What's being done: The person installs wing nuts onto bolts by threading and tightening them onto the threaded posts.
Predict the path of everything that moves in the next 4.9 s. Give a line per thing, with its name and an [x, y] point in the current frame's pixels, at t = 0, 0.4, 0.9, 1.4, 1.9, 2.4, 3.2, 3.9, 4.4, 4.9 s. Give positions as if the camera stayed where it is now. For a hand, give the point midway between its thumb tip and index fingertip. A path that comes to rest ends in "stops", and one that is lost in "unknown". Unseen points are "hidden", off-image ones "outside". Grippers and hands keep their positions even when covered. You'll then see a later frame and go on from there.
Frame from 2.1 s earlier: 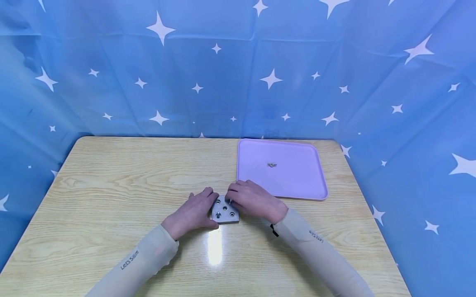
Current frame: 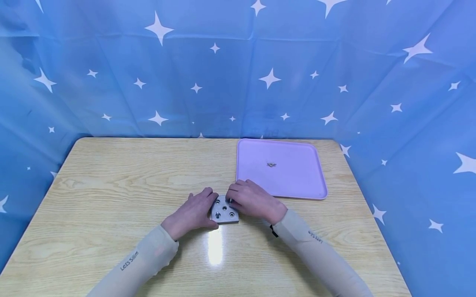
small metal wing nut: [230, 200] [229, 198] hidden hidden hidden [216, 208] stops
left hand: [224, 214] [224, 215] [225, 215] [225, 214] [225, 213] [220, 210] [215, 223] [222, 206] stops
right hand: [234, 203] [234, 200] [235, 198] [237, 199] [234, 196] [248, 213] [242, 197] [248, 187] [270, 176] [282, 160]

